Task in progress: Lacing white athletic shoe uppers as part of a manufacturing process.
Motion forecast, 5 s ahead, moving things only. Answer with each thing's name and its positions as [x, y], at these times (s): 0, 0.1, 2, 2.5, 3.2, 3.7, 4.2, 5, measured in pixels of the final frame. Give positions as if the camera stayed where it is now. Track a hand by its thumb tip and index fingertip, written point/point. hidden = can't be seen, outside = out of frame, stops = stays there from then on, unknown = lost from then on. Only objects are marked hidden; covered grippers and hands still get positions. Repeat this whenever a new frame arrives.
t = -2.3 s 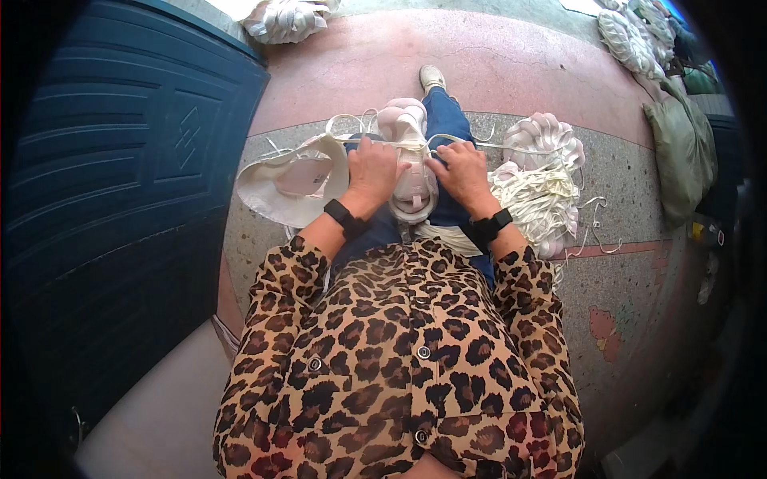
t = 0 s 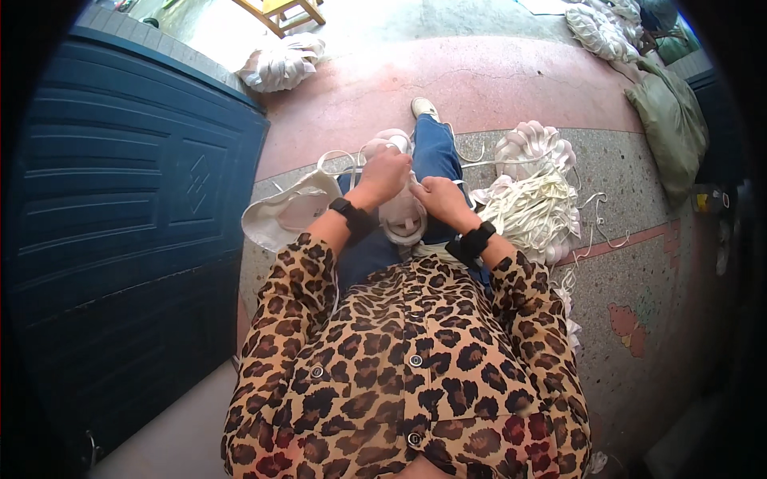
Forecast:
white flat shoelace: [407, 171] [412, 182] [457, 170] [402, 181] [404, 177] [402, 178] [406, 176] [412, 176]
left hand: [406, 170]/[408, 164] [406, 173]/[409, 169] [428, 177]/[436, 171] [212, 147]/[214, 154] [384, 196]/[383, 198] [380, 191]/[380, 196] [386, 194]/[384, 194] [400, 194]/[395, 189]

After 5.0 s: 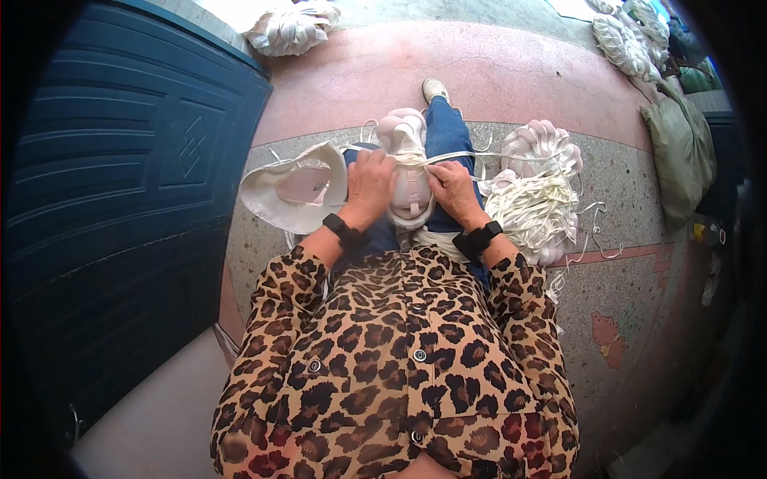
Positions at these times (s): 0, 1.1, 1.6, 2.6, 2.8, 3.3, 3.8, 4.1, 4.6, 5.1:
white flat shoelace: [411, 159] [427, 165] [412, 161] [409, 159] [409, 159] [409, 158] [406, 156] [405, 155] [401, 156] [409, 157]
left hand: [397, 177]/[392, 171] [396, 172]/[393, 168] [393, 170]/[391, 168] [398, 170]/[396, 168] [400, 171]/[397, 167] [400, 170]/[397, 170] [399, 169]/[398, 170] [401, 170]/[399, 171] [387, 153]/[389, 154] [398, 171]/[397, 171]
right hand: [430, 178]/[427, 170] [641, 124]/[631, 106] [427, 184]/[425, 183] [421, 175]/[427, 180] [421, 175]/[425, 178] [417, 171]/[421, 175] [416, 171]/[412, 165] [416, 172]/[410, 158] [402, 174]/[404, 166] [425, 153]/[421, 157]

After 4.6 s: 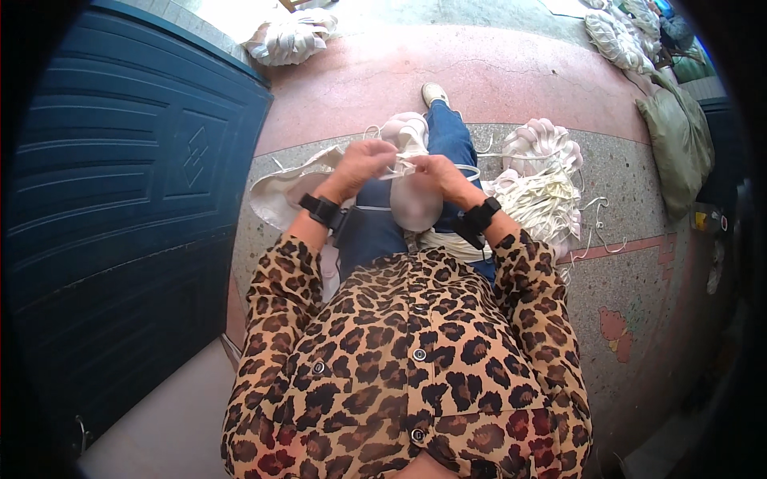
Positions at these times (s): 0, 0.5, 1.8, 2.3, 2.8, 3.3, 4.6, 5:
white flat shoelace: [406, 159] [414, 161] [419, 150] [415, 170] [416, 173] [415, 164] [405, 162] [424, 165]
left hand: [393, 156]/[395, 158] [404, 174]/[403, 175] [415, 159]/[410, 162] [216, 131]/[221, 130] [380, 155]/[378, 156] [407, 155]/[402, 162] [392, 175]/[388, 178] [423, 171]/[420, 169]
right hand: [408, 177]/[410, 169] [431, 156]/[426, 159] [428, 181]/[433, 179] [591, 205]/[590, 197] [494, 173]/[493, 168] [437, 176]/[443, 183] [425, 175]/[415, 161] [434, 171]/[435, 156]

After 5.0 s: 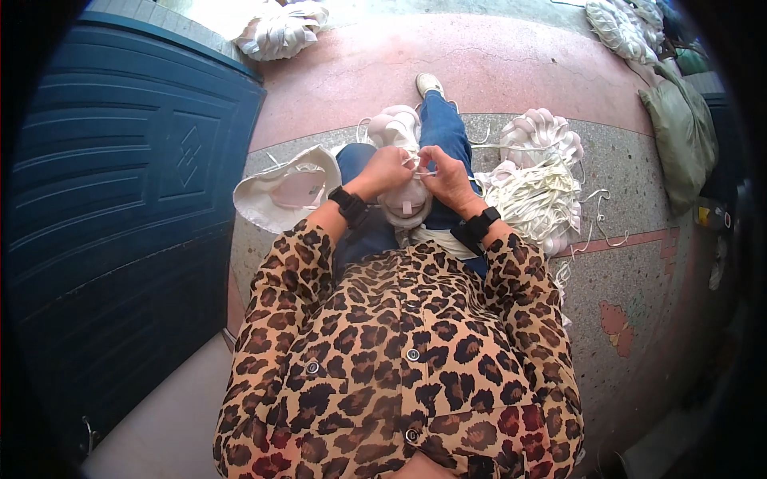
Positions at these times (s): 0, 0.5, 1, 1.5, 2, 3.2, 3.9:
left hand: [411, 168]/[408, 166] [407, 170]/[406, 166] [380, 176]/[376, 180] [351, 173]/[356, 162] [396, 174]/[393, 169] [393, 172]/[389, 168] [376, 172]/[375, 177]
right hand: [422, 168]/[423, 153] [411, 159]/[405, 156] [415, 166]/[413, 158] [431, 163]/[433, 159] [427, 171]/[433, 177] [442, 178]/[443, 177] [500, 169]/[499, 162]

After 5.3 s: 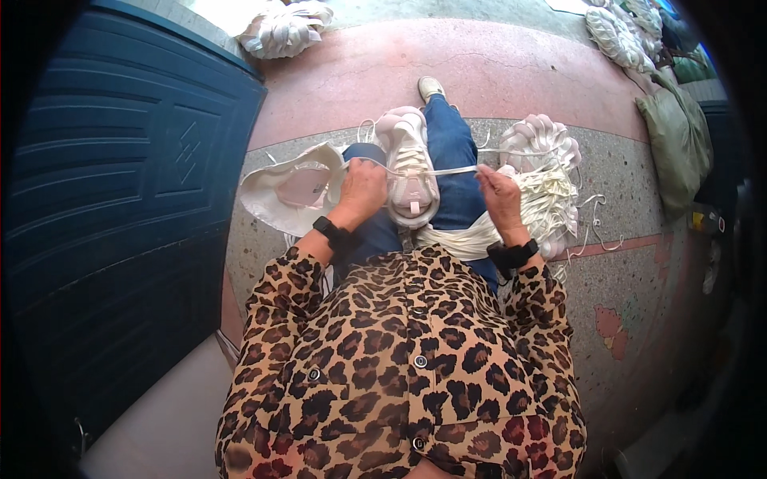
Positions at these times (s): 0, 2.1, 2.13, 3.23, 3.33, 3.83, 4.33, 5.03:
white flat shoelace: [413, 169] [441, 167] [443, 167] [422, 166] [411, 161] [410, 162] [420, 168] [415, 168]
left hand: [381, 180]/[381, 178] [436, 155]/[439, 144] [440, 157]/[443, 144] [385, 165]/[395, 147] [382, 169]/[392, 150] [376, 168]/[381, 158] [405, 166]/[407, 155] [294, 75]/[302, 85]
right hand: [476, 181]/[475, 171] [438, 188]/[438, 184] [438, 188]/[437, 184] [508, 118]/[499, 117] [438, 161]/[433, 167] [397, 189]/[399, 185] [540, 164]/[518, 172] [541, 135]/[534, 150]

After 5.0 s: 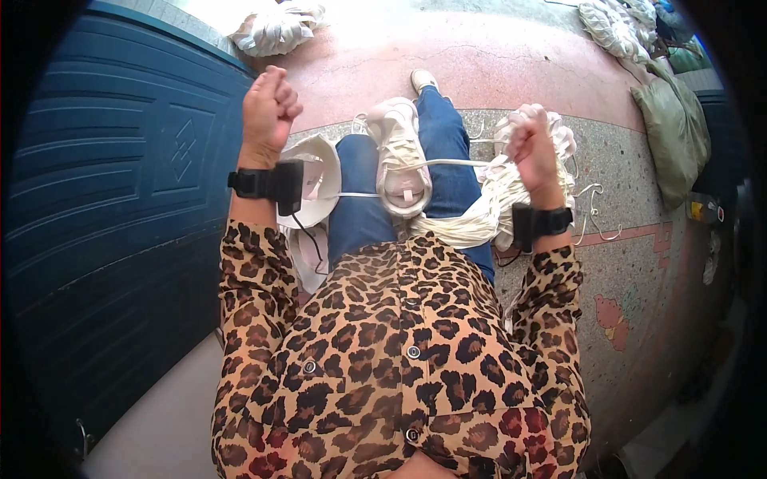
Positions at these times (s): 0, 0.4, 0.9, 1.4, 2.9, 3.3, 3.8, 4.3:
left hand: [276, 72]/[284, 81] [397, 167]/[396, 160] [364, 191]/[371, 178] [328, 99]/[340, 107] [373, 178]/[370, 180] [377, 175]/[375, 180] [297, 210]/[296, 202] [311, 276]/[286, 275]
right hand: [530, 118]/[524, 134] [435, 181]/[437, 180] [432, 177]/[431, 172] [432, 180]/[440, 175] [399, 188]/[397, 187] [390, 181]/[392, 179] [446, 221]/[448, 218] [423, 192]/[425, 189]

